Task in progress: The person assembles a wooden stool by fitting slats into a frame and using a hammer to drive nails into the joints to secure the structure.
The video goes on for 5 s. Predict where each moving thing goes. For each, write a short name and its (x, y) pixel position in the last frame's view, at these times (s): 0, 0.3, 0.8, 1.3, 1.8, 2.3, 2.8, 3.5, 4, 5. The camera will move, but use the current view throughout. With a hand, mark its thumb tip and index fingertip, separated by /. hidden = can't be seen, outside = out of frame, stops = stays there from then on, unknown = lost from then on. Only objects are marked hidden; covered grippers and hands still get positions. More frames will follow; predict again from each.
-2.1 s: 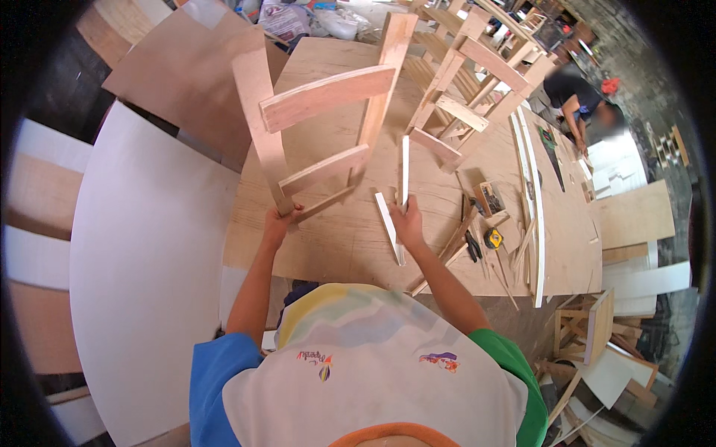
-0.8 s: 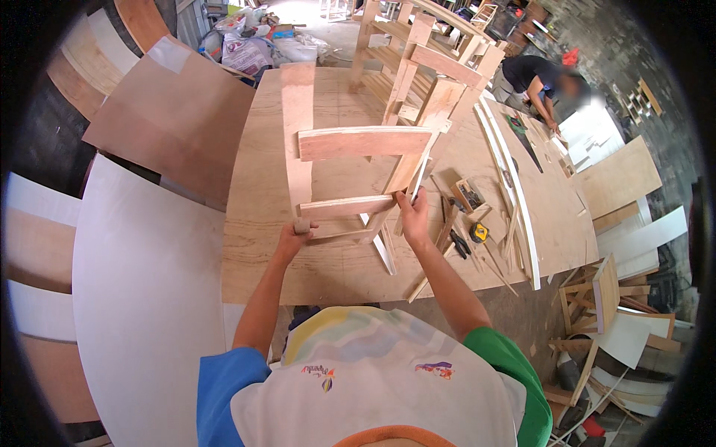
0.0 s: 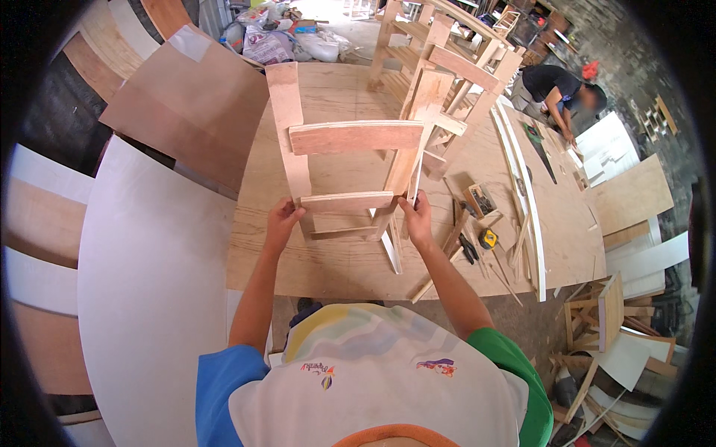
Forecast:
wooden ladder-like stool side frame: (350, 168) (346, 167) (348, 163) (347, 162) (343, 164) (313, 144) (318, 145) (321, 145) (312, 142) (307, 143)
short white-faced wooden slat: (416, 173) (416, 171) (429, 145) (448, 105) (437, 106) (370, 162) (337, 186) (348, 212) (321, 227) (317, 232)
left hand: (302, 210)/(302, 200) (288, 192)/(284, 180) (303, 149)/(283, 116) (305, 150)/(303, 136) (298, 160)/(300, 150) (277, 157)/(280, 153) (288, 184)/(290, 173) (301, 214)/(301, 210) stops
right hand: (400, 199)/(404, 194) (401, 198)/(404, 193) (410, 178)/(412, 173) (423, 141)/(425, 134) (414, 142)/(418, 135) (375, 202)/(378, 185) (353, 221)/(351, 185) (363, 248)/(360, 219) (338, 255)/(331, 229) (338, 262)/(328, 234)

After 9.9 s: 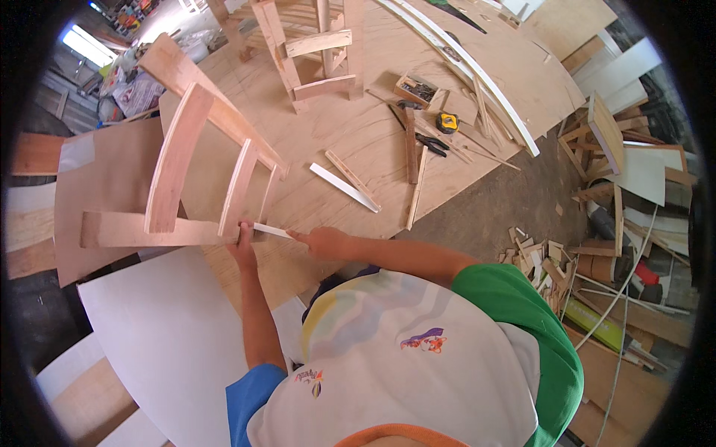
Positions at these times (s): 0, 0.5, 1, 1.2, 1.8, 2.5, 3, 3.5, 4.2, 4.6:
wooden ladder-like stool side frame: (210, 173) (209, 169) (209, 169) (212, 166) (211, 164) (211, 164) (200, 163) (226, 185) (232, 217) (234, 219)
short white-faced wooden slat: (277, 232) (278, 231) (278, 230) (280, 230) (280, 228) (285, 227) (297, 214) (373, 166) (301, 207) (315, 198)
left hand: (244, 225)/(244, 221) (250, 222)/(248, 224) (253, 225)/(252, 223) (255, 226)/(254, 222) (258, 232)/(244, 239) (258, 221)/(256, 225) (241, 232)/(242, 229) (245, 239)/(248, 238) (238, 251)/(247, 250) (253, 257)/(245, 262)
right hand: (313, 249)/(288, 230) (310, 251)/(289, 231) (313, 250)/(289, 229) (316, 249)/(292, 228) (315, 242)/(291, 223) (317, 243)/(293, 224) (330, 233)/(314, 207) (387, 191)/(386, 181) (319, 222)/(315, 211) (328, 222)/(327, 204)

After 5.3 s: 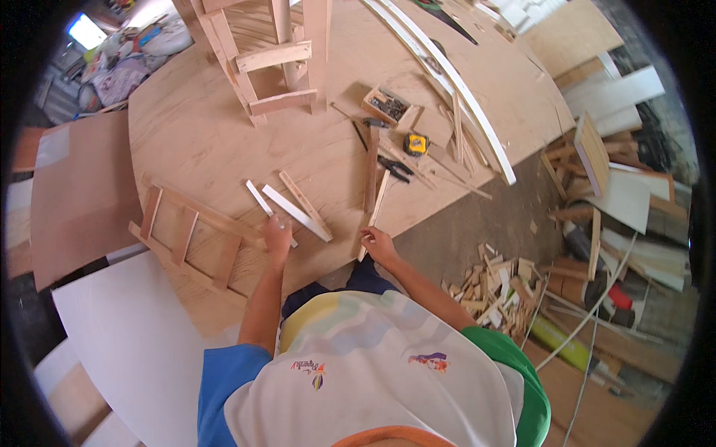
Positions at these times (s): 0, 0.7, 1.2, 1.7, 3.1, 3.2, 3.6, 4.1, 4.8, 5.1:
short white-faced wooden slat: (268, 209) (264, 188) (319, 174) stops
short white-faced wooden slat: (405, 161) (405, 161) (405, 161) (405, 161) (398, 158) (400, 160) (399, 160) (404, 145) (398, 151) (390, 150)
wooden-handled claw hammer: (371, 165) (371, 165) (371, 165) (371, 165) (362, 157) (362, 159) (368, 157) (368, 157) (366, 155) (353, 154)
long thin wooden stick: (374, 215) (374, 215) (374, 215) (374, 215) (374, 215) (374, 215) (382, 194) (379, 174) (390, 176) (390, 176)
left hand: (289, 222)/(281, 216) (283, 204)/(276, 195) (328, 196)/(320, 179) (344, 192)/(335, 184) (352, 197)/(339, 186) (351, 196)/(339, 186) (381, 206)/(372, 192) (364, 199)/(355, 184) (353, 195)/(343, 185) (354, 202)/(339, 194)
right hand: (364, 240)/(363, 232) (395, 187)/(395, 175) (397, 189)/(400, 180) (392, 189)/(393, 184) (416, 184)/(414, 178) (418, 185)/(416, 178) (415, 181)/(413, 173) (422, 167)/(420, 160) (404, 160)/(402, 153) (389, 172)/(384, 165)

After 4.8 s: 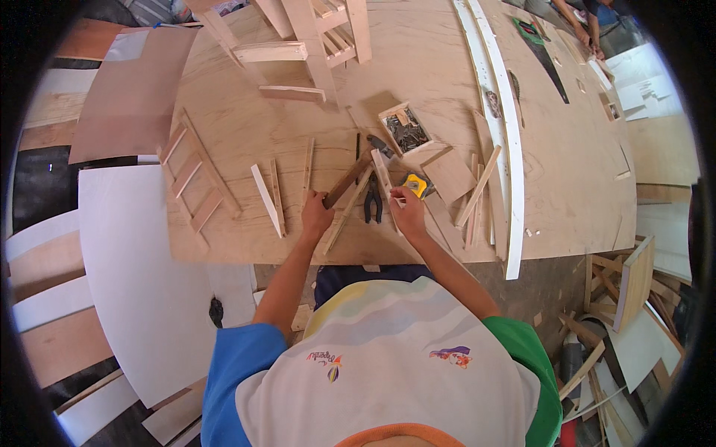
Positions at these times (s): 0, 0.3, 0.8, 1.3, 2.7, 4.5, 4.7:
wooden-handled claw hammer: (349, 178) (326, 173) (438, 156) (458, 179) (445, 155) (460, 196) (455, 189)
left hand: (328, 208)/(326, 194) (319, 217)/(310, 202) (405, 215)/(407, 201) (380, 171)/(378, 156) (399, 157)/(402, 150) (405, 131)/(403, 131) (396, 138)/(397, 139)
right hand: (392, 198)/(394, 190) (367, 204)/(368, 194) (407, 186)/(410, 184) (438, 205)/(442, 204) (427, 185)/(431, 189) (434, 218)/(438, 221) (430, 215)/(437, 217)

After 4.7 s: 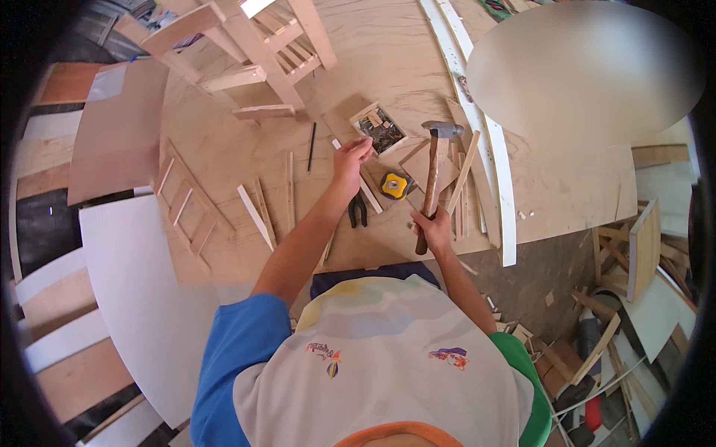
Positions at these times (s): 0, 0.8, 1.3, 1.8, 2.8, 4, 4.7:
wooden-handled claw hammer: (433, 184) (435, 187) (448, 176) (415, 144) (433, 161) (430, 162) (427, 163)
left hand: (368, 142)/(370, 141) (360, 169)/(362, 171) (374, 161)/(375, 162) (370, 153)/(370, 154) (387, 145)/(391, 135) (382, 128)/(379, 129) (384, 137)/(390, 134)
right hand: (414, 213)/(421, 214) (410, 219)/(416, 219) (425, 207)/(427, 204) (405, 178)/(404, 166) (420, 189)/(418, 178) stops

